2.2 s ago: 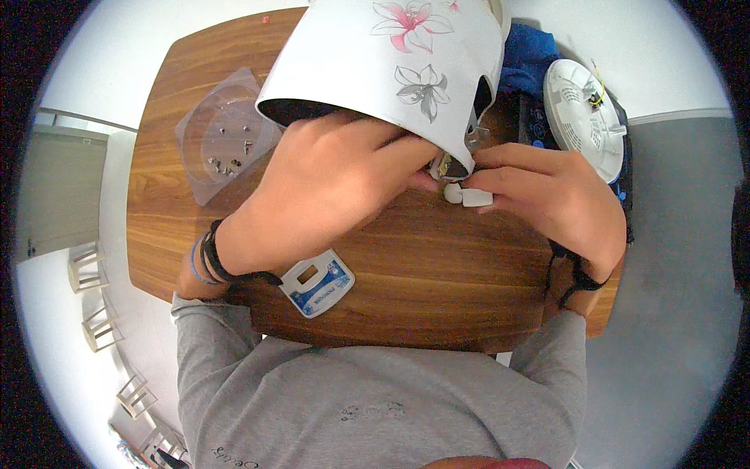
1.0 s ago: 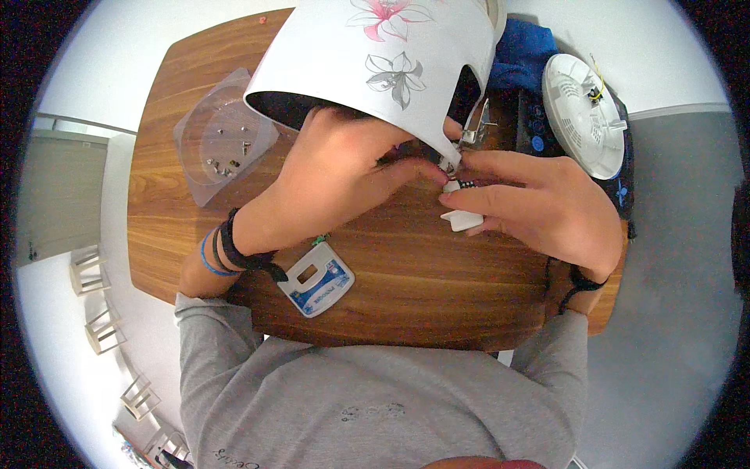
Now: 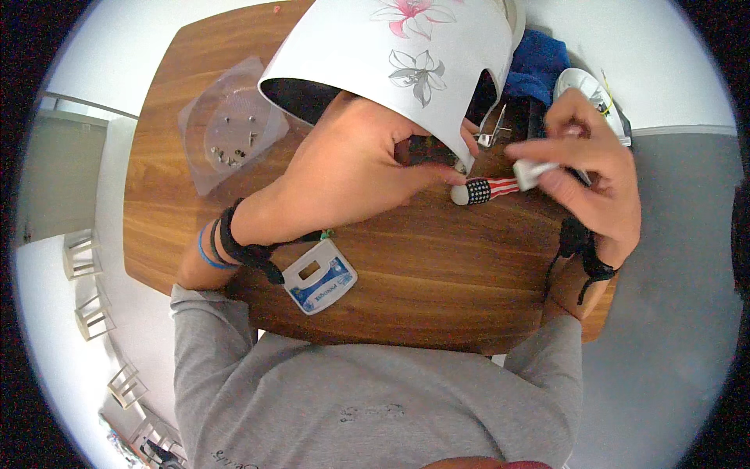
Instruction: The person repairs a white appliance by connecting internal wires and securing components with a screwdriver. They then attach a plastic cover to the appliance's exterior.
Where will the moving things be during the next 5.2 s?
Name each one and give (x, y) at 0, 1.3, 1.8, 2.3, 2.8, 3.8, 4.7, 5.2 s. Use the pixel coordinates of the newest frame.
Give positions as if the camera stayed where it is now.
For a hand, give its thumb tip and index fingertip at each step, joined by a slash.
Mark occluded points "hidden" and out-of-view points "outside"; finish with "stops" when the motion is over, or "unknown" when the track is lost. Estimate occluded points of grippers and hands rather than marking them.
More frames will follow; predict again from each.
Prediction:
white floral cooker shell: (396, 59) (396, 65) (397, 68) (391, 60) (424, 80) (422, 56) (394, 65) (398, 72)
white and blue control panel cover: (319, 277) (319, 277) (319, 277) (319, 277) (319, 277) (315, 279) (588, 153) (505, 168)
small white switch button: (532, 174) (503, 138) (489, 141) (480, 136) (491, 118) (478, 141) (478, 151) hidden
metal switch lever assembly with wires: (483, 136) (451, 156) (445, 159) (434, 155) (430, 150) (435, 148) (426, 161) (428, 164)
left hand: (448, 176)/(461, 149) (436, 180)/(454, 148) (440, 187)/(462, 151) (426, 181)/(460, 148) (433, 176)/(470, 141) (430, 179)/(452, 140) (417, 187)/(451, 151) (422, 179)/(449, 150)
right hand: (536, 172)/(518, 148) (513, 145)/(515, 130) (502, 152)/(497, 129) (486, 151)/(481, 120) (492, 126)/(485, 97) (353, 284)/(325, 278) (667, 159)/(542, 70) (521, 182)/(535, 152)

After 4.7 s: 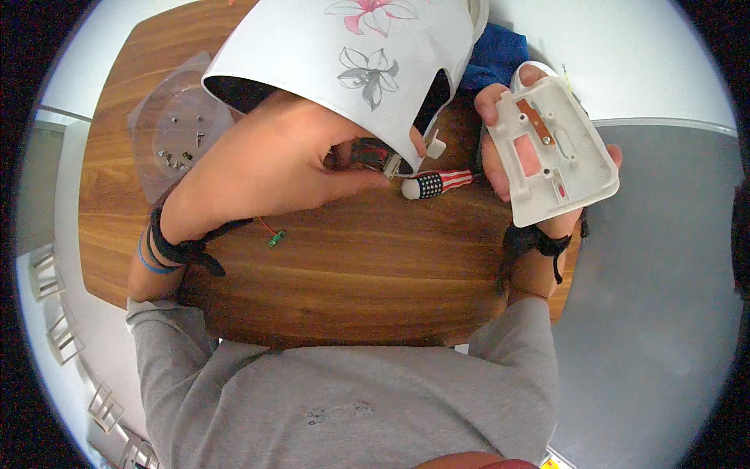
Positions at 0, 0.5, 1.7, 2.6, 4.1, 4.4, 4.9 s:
white floral cooker shell: (352, 56) (355, 64) (344, 60) (335, 31) (277, 60) (289, 87) (299, 95)
white and blue control panel cover: (551, 150) (461, 162) (442, 168) (395, 125) (289, 159) (299, 192) (308, 189)
small white switch button: (435, 145) hidden (417, 140) (381, 138) hidden hidden hidden
metal switch lever assembly with wires: (381, 157) (383, 160) (355, 144) (301, 133) hidden (285, 183) (296, 179)
left hand: (372, 184)/(407, 146) (376, 176)/(405, 145) (350, 165)/(368, 142) (358, 135)/(337, 102) (267, 178)/(254, 152) (242, 212)/(255, 178) (245, 219)/(259, 176)
right hand: (633, 160)/(506, 65) (478, 175)/(492, 145) (439, 169)/(440, 145) (384, 151)/(390, 115) (304, 174)/(293, 147) (332, 200)/(297, 170) (328, 202)/(305, 170)

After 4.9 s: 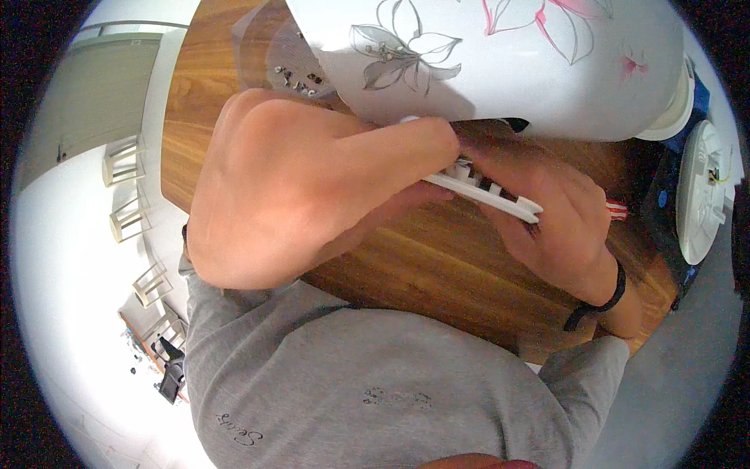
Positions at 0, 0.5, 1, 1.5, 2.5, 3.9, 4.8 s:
white floral cooker shell: (492, 59) (488, 67) (512, 28) outside outside outside (422, 30)
white and blue control panel cover: (478, 191) (471, 200) (482, 183) (474, 103) (379, 18) (368, 9) (375, 65)
stars-and-stripes screwdriver: (614, 210) (614, 210) (614, 210) (574, 206) hidden hidden (622, 160)
clear plastic tray of screws: (281, 56) (281, 56) (281, 56) (281, 56) (281, 56) (502, 184) (551, 205)
left hand: (379, 194)/(415, 148) (356, 205)/(404, 151) (387, 193)/(430, 149) (421, 117)/(428, 88) (344, 18)/outside (355, 6)/outside (284, 65)/(310, 32)
right hand: (485, 199)/(473, 157) (488, 203)/(466, 163) (493, 196)/(472, 154) (529, 202)/(542, 180) (454, 138)/(408, 91) (558, 189)/(553, 162) (566, 201)/(568, 186)

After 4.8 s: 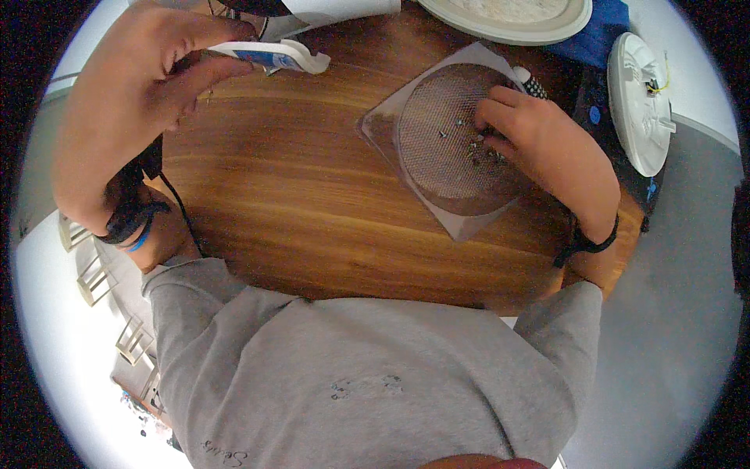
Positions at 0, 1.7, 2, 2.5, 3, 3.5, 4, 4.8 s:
white floral cooker shell: (322, 9) (322, 9) (322, 9) (322, 9) outside outside outside outside
white and blue control panel cover: (270, 55) (280, 70) (280, 69) (283, 65) (293, 62) (259, 81) (241, 85) (245, 47)
metal switch lever assembly with wires: hidden (261, 42) (264, 38) (267, 34) (259, 40) (251, 46) (232, 53) (226, 50)
left hand: (189, 76)/(208, 41) (221, 89)/(241, 51) (228, 93)/(251, 52) (229, 80)/(253, 40) (241, 73)/(247, 50) (213, 90)/(204, 77) (204, 98)/(199, 78) (233, 67)/(228, 13)
right hand: (492, 140)/(490, 124) (511, 118)/(513, 107) (513, 124)/(520, 112) (517, 137)/(517, 119) (529, 137)/(516, 114) (479, 147)/(456, 122) (288, 108)/(254, 79) (289, 61)/(292, 36)

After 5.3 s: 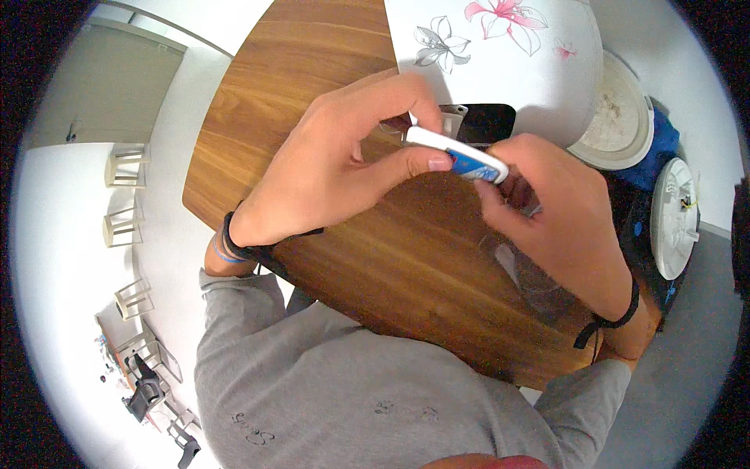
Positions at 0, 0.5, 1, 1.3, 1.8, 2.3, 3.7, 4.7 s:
white floral cooker shell: (492, 61) (502, 71) (503, 65) (497, 60) (494, 53) (492, 50) (496, 45) (487, 50)
white and blue control panel cover: (457, 155) (483, 176) (494, 169) (498, 167) (497, 164) (500, 168) (494, 156) (495, 137)
small white switch button: (448, 122) (453, 130) (459, 121) (447, 120) (450, 123) (457, 132) (465, 115) (453, 114)
left hand: (438, 164)/(431, 133) (427, 177)/(414, 106) (437, 143)/(404, 90) (433, 139)/(424, 82) (442, 138)/(430, 81) (433, 133)/(431, 88) (437, 133)/(452, 85) (451, 160)/(452, 81)
right hand: (485, 186)/(488, 160) (520, 197)/(530, 181) (538, 188)/(547, 179) (536, 190)/(547, 176) (537, 186)/(546, 173) (539, 187)/(545, 174) (527, 180)/(534, 164) (524, 171)/(533, 148)

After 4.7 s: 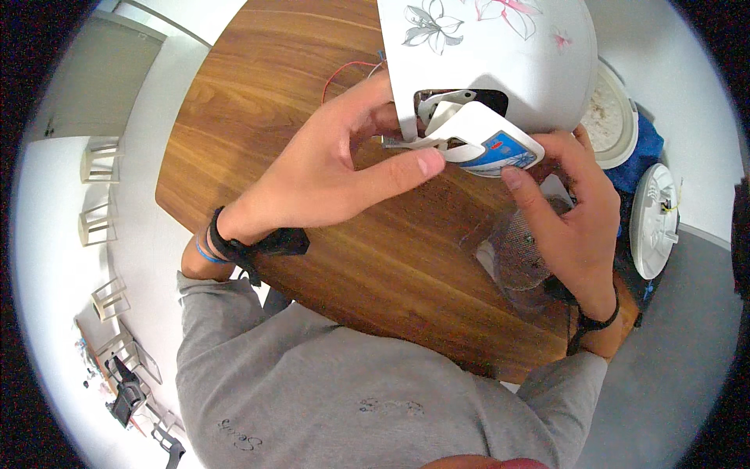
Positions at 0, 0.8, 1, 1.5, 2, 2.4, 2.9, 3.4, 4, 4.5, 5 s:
white floral cooker shell: (486, 53) (477, 43) (477, 43) (477, 43) (477, 43) (458, 8) (452, 11) (462, 25) (459, 60) (458, 85) (448, 104)
white and blue control panel cover: (483, 140) (474, 185) (461, 186) (458, 174) (457, 150) (459, 99) (458, 105) (456, 123) (431, 156) (425, 183) (421, 192)
small white switch button: (443, 115) (421, 118) (422, 112) (424, 110) (419, 91) (429, 104) (427, 114) (426, 122) hidden hidden hidden
metal switch lever assembly with wires: (428, 103) (407, 98) (405, 92) (403, 94) (399, 78) (401, 83) (389, 84) (378, 85) hidden hidden (418, 174)
left hand: (439, 163)/(443, 81) (396, 107)/(388, 74) (386, 95)/(379, 69) (387, 89)/(395, 75) (392, 67)/(415, 63) (398, 68)/(423, 61) (423, 77)/(436, 68) (422, 130)/(434, 94) (394, 162)/(414, 122) (373, 173)/(402, 145) (368, 191)/(405, 156)
right hand: (509, 175)/(520, 152) (509, 207)/(516, 193) (499, 206)/(503, 191) (495, 198)/(502, 186) (494, 182)/(500, 166) (497, 130)/(510, 114) (500, 133)/(513, 116) (504, 162)/(505, 129) (481, 180)/(461, 154) (473, 203)/(455, 167) (455, 195)/(445, 164)

